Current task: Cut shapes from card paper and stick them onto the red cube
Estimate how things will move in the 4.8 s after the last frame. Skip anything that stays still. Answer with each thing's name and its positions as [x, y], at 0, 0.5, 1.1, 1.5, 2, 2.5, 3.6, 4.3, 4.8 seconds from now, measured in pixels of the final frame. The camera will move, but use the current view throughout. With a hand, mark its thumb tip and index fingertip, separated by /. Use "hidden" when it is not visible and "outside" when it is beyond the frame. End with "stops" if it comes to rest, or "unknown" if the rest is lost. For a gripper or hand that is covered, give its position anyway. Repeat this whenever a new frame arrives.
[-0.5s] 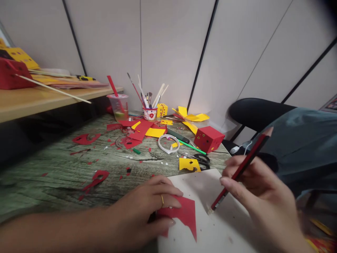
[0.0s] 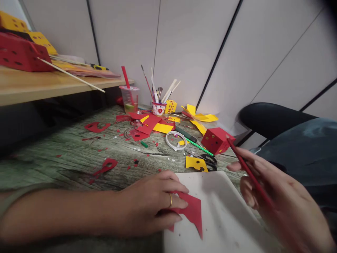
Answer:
red pencil: [258, 187] [253, 208] [246, 206] [242, 206] [241, 206] [240, 207] [260, 200] [218, 196] [299, 200]
left hand: [180, 217]/[188, 210] [180, 217]/[186, 210] [179, 216]/[185, 209] [179, 216]/[184, 209] [180, 217]/[185, 210] [180, 216]/[185, 210] [179, 209]/[193, 199] [180, 211]/[192, 200] [173, 209]/[187, 214]
right hand: [251, 165]/[241, 148] [206, 186]/[210, 203] [195, 194]/[211, 209] [196, 194]/[212, 209] [196, 193]/[212, 208] [196, 193]/[212, 207] [210, 174]/[222, 183] [232, 165]/[230, 156] [236, 164]/[240, 169]

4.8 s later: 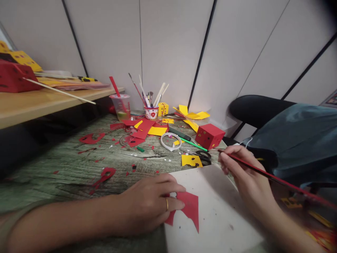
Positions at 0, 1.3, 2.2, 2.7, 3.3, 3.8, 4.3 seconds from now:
red pencil: [274, 179] [233, 182] [232, 185] [234, 183] [215, 196] [184, 148] [186, 151]
red card piece with pencil-drawn shape: [186, 207] [185, 206] [186, 206] [184, 203] [184, 206] [184, 209] [176, 179]
left hand: [171, 205]/[184, 207] [171, 206]/[181, 208] [173, 204]/[180, 207] [172, 201]/[185, 200] [171, 198]/[180, 205] [175, 202]/[182, 207] [174, 175]/[173, 168]
right hand: [223, 156]/[226, 160] [192, 190]/[202, 197] [194, 189]/[204, 196] [200, 171]/[213, 184] [214, 161]/[212, 154] [200, 153]/[205, 157] [202, 154]/[200, 150]

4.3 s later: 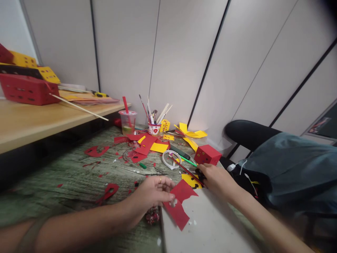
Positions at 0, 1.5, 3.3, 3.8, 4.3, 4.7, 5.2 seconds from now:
red card piece with pencil-drawn shape: [179, 201] [185, 216] [187, 183] [194, 184] [197, 193] [199, 199] [198, 196]
black-handled scissors: [200, 176] [198, 216] hidden hidden hidden [202, 212] [200, 212]
left hand: [177, 197]/[176, 188] [185, 222]/[181, 215] [183, 201]/[182, 194] [179, 186]/[176, 188] [183, 202]/[180, 206] [183, 203]/[175, 202] [188, 204]/[188, 207]
right hand: [201, 175]/[199, 170] [194, 228]/[190, 206] unknown

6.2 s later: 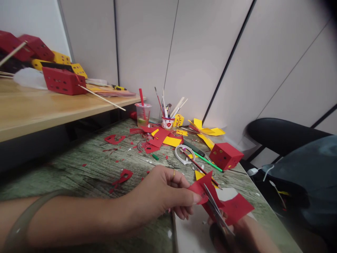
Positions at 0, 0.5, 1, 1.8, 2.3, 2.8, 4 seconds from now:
red card piece with pencil-drawn shape: [216, 200] [215, 203] [211, 202] [215, 193] [215, 195] [212, 194] [215, 195]
left hand: [201, 202]/[194, 208] [197, 204]/[194, 206] [200, 202]/[193, 204] [208, 202]/[198, 206] [202, 198]/[195, 205] [203, 199]/[197, 207] [207, 207]/[201, 208]
right hand: [210, 223]/[204, 228] [215, 212]/[202, 214] [212, 238]/[204, 229] outside/[196, 211] [206, 223]/[204, 238] [216, 243]/[196, 225] outside/[209, 228]

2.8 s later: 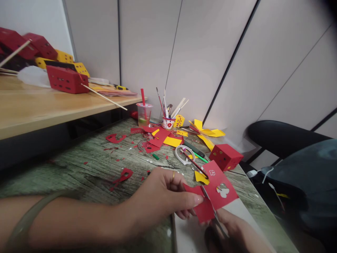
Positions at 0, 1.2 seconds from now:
left hand: [203, 199]/[197, 206] [207, 206]/[201, 207]
right hand: [214, 242]/[195, 224] outside/[208, 227]

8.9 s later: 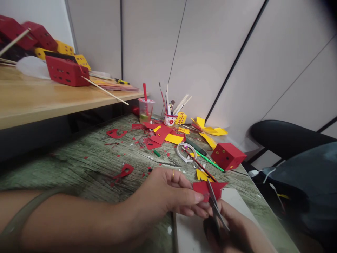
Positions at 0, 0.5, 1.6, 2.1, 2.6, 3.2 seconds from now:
red card piece with pencil-drawn shape: [207, 190] [208, 192] [208, 194] [211, 199] [213, 190] [208, 188]
left hand: [206, 198]/[201, 202] [207, 200]/[203, 204] [209, 202]/[202, 209] [205, 200]/[203, 203] [210, 201]/[206, 192] [208, 202]/[208, 205]
right hand: [207, 242]/[207, 226] [204, 230]/[205, 224] [215, 238]/[213, 225] unknown

